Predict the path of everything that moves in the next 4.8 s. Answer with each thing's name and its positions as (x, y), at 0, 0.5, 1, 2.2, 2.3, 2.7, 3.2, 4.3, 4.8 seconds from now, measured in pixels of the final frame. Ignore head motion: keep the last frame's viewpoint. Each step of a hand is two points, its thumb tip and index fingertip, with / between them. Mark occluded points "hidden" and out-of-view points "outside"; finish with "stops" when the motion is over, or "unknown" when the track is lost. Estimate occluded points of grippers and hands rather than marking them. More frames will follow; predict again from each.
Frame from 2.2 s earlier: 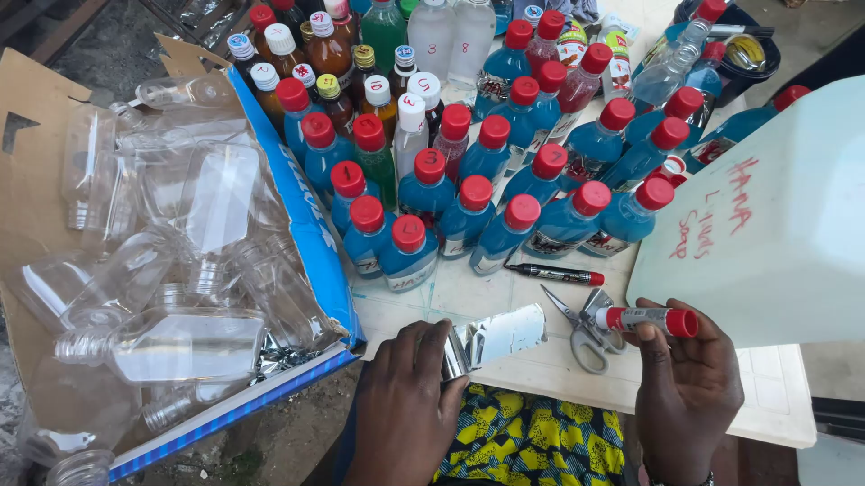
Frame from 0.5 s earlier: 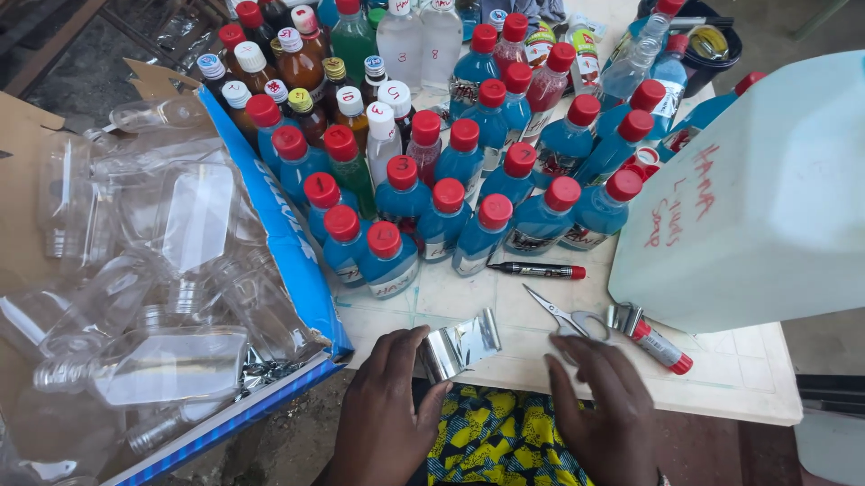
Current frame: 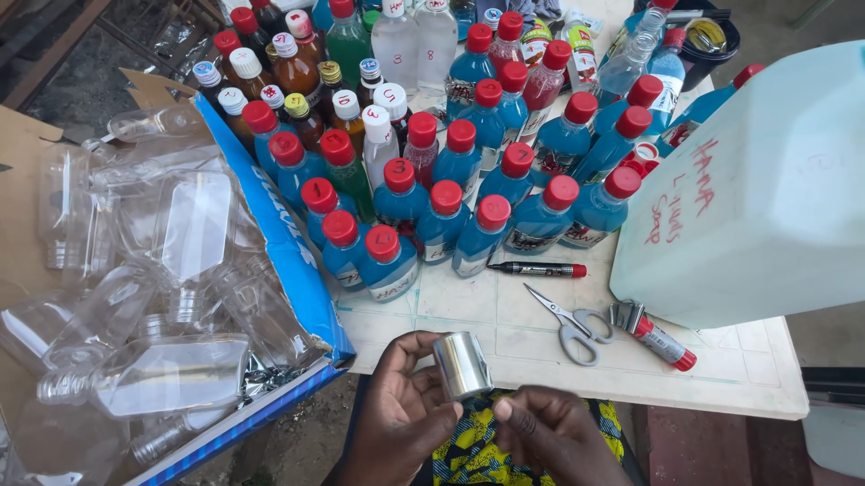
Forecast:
silver foil roll: (461, 366) (460, 384) (443, 377) (448, 372) (460, 382) (506, 351) (511, 314) (510, 288) (511, 287)
left hand: (456, 406)/(443, 343) (449, 425)/(451, 357) (461, 412)/(452, 341) (445, 402)/(452, 331) (450, 407)/(473, 342) (481, 356)/(516, 344) (463, 390)/(479, 401) (428, 399)/(430, 351) (405, 378)/(404, 370)
right hand: (495, 402)/(500, 437) (493, 379)/(490, 377) (509, 369)/(506, 372) (561, 367)/(567, 350) (607, 362)/(615, 334) (529, 369)/(520, 333) (506, 335)/(519, 301) (555, 356)/(558, 324) (575, 362)/(586, 331)

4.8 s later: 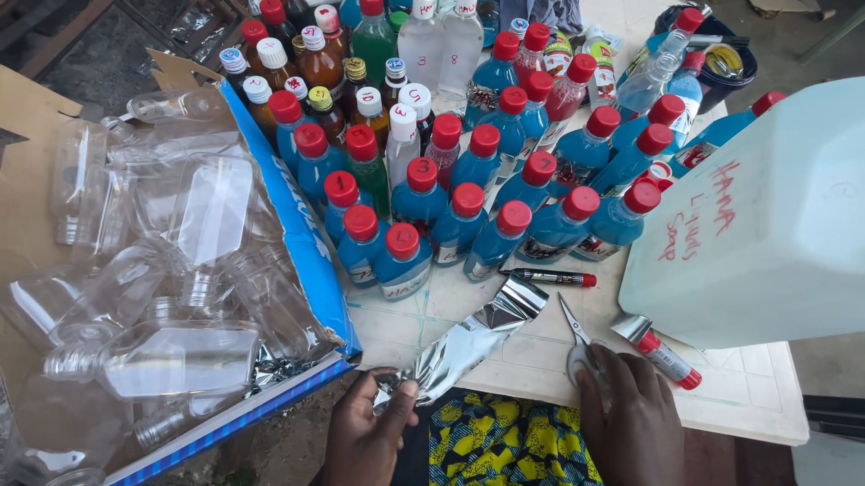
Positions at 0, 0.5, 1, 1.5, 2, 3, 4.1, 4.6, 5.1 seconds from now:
red and white glue stick: (665, 358) (665, 358) (665, 358) (665, 358) (665, 358) (665, 358) (665, 358) (632, 336) (605, 334)
grey-handled scissors: (581, 344) (576, 381) (567, 391) (524, 443) (473, 406) (579, 365) (590, 354) stops
cut piece of silver foil: hidden hidden hidden hidden hidden (477, 429) (539, 396) (534, 384) (540, 372)
small silver foil scrap: (631, 327) (631, 327) (631, 327) (631, 327) (631, 327) (631, 327) hidden (616, 334) (612, 361)
left hand: (412, 383)/(410, 375) (404, 400)/(413, 396) (403, 411)/(409, 409) (401, 418)/(405, 411) (396, 419)/(400, 412) (468, 435)/(464, 432) (532, 403)/(525, 403) (527, 392)/(520, 390) (536, 382)/(527, 379)
right hand: (583, 378)/(595, 347) (585, 410)/(595, 375) (582, 415)/(581, 375) (538, 469)/(509, 439) (485, 414)/(454, 412) (579, 382)/(583, 388) (635, 333)/(639, 330) (630, 352)/(631, 349) (620, 365)/(617, 361)

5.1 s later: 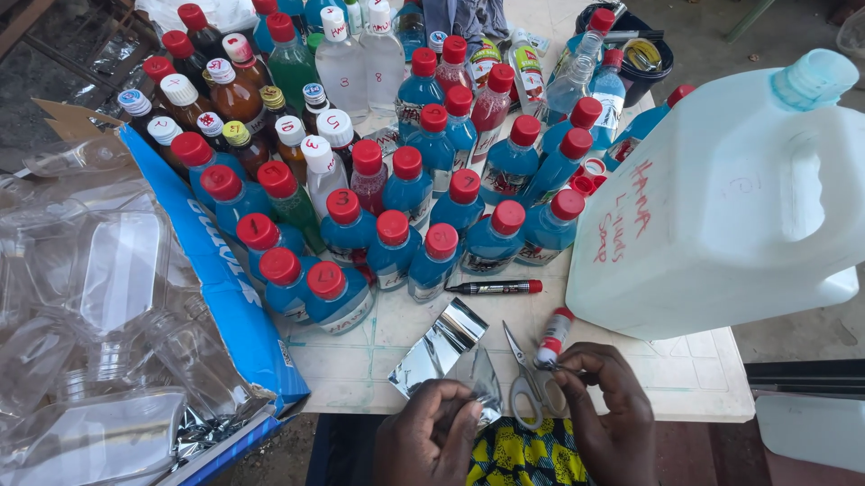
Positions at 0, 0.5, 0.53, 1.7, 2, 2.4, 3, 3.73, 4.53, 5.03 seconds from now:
red and white glue stick: (554, 336) (546, 339) (546, 339) (554, 383) (586, 372) (589, 345) (601, 344) stops
cut piece of silver foil: (484, 392) (533, 400) (535, 401) (531, 383) (510, 384) (475, 408) (517, 430) (499, 450) hidden hidden
left hand: (480, 403)/(473, 399) (547, 380)/(531, 365) (545, 382)/(531, 367) (530, 393)/(527, 384) (504, 394)/(506, 387) (482, 412)/(479, 402) (509, 434)/(507, 415) (499, 458)/(498, 441) outside (228, 456)/(206, 434)
right hand: (562, 373)/(559, 368) (554, 398)/(537, 385) (560, 401)/(536, 386) (570, 391)/(565, 365) (588, 390)/(584, 352) (591, 360)/(602, 340) (549, 426)/(517, 389) outside/(501, 475) unknown

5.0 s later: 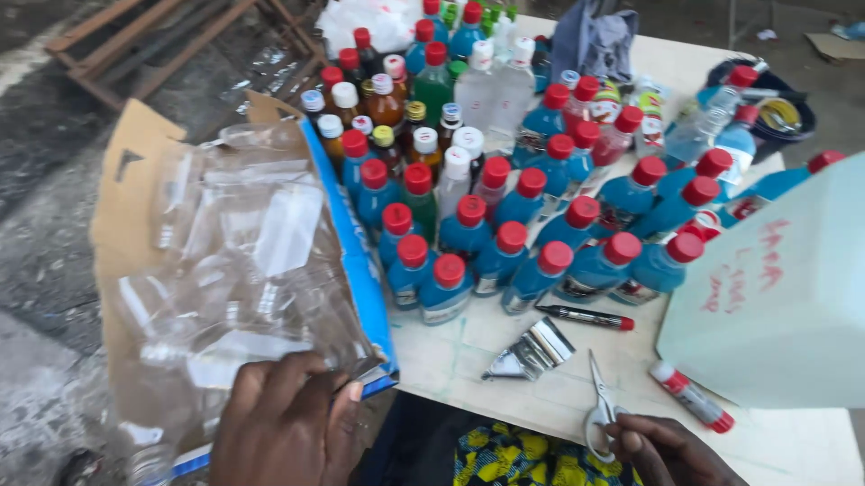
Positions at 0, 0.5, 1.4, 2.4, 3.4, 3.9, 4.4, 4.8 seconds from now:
silver foil roll: (547, 343) (547, 343) (564, 391) (517, 383) (521, 392) (552, 409) (553, 412) (545, 407)
left hand: (359, 393)/(341, 372) (380, 395)/(327, 359) (575, 422)/(559, 342) (536, 396)/(515, 361) (516, 392)/(516, 373) (568, 422)/(551, 382) (574, 423)/(562, 391) (568, 422)/(551, 384)
right hand: (624, 432)/(616, 418) (579, 368)/(579, 342) (575, 405)/(569, 356) (576, 407)/(557, 383) (583, 419)/(578, 394) (589, 416)/(592, 403) (589, 419)/(589, 417) (587, 419)/(585, 414)

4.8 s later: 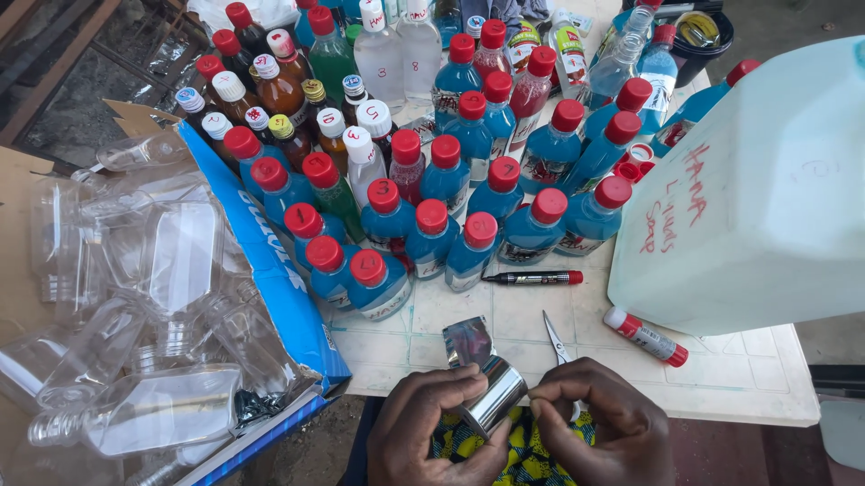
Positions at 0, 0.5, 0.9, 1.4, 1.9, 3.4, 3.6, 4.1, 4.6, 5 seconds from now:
silver foil roll: (492, 396) (505, 404) (505, 412) (523, 455) (517, 453) (500, 399) (497, 398) (476, 387) (491, 395) (471, 390)
left hand: (512, 412)/(486, 379) (521, 426)/(502, 392) (522, 427)/(501, 400) (536, 484)/(520, 445) (529, 485)/(517, 443) (520, 428)/(484, 383) (513, 428)/(478, 384) (463, 398)/(455, 370) (492, 425)/(463, 385) (456, 395)/(452, 378)
right hand: (535, 400)/(533, 395) (541, 410)/(542, 395) (545, 412)/(542, 408) (565, 447)/(569, 456) (554, 450)/(558, 456) (540, 400)/(535, 388) (551, 395)/(542, 404) (565, 374)/(557, 382) (528, 416)/(521, 345) (521, 402)/(517, 399)

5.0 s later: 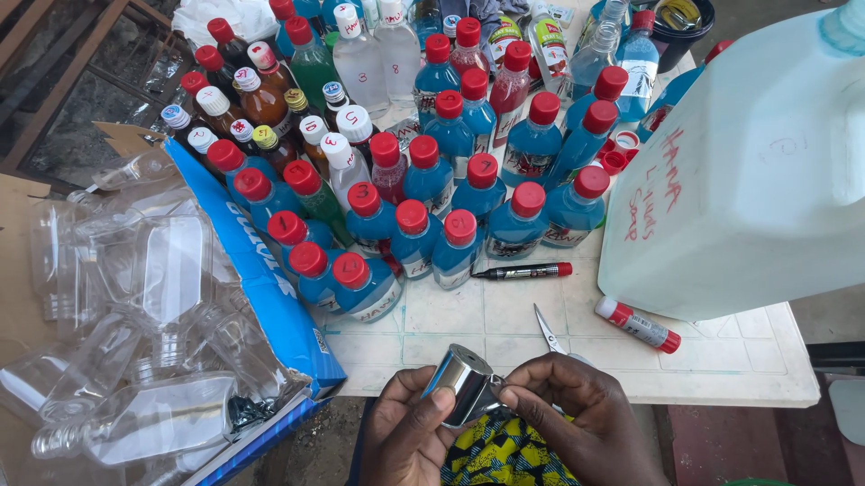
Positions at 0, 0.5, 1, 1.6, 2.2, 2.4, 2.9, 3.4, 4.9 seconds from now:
silver foil roll: (457, 385) (458, 384) (454, 381) (447, 370) (443, 369) (444, 368) (456, 370) (447, 379) (470, 414)
left hand: (442, 390)/(440, 374) (447, 390)/(437, 375) (431, 378)/(437, 373) (419, 364)/(436, 364) (413, 357)/(435, 350) (412, 355)/(441, 349) (423, 362)/(461, 354) (451, 370)/(467, 362) (488, 434)/(452, 361)
right hand: (504, 394)/(501, 392) (512, 387)/(503, 385) (523, 376)/(517, 387) (521, 378)/(519, 377) (535, 369)/(537, 377) (545, 370)/(546, 373) (571, 373)/(574, 384) (587, 382)/(587, 389) (504, 406)/(504, 400)

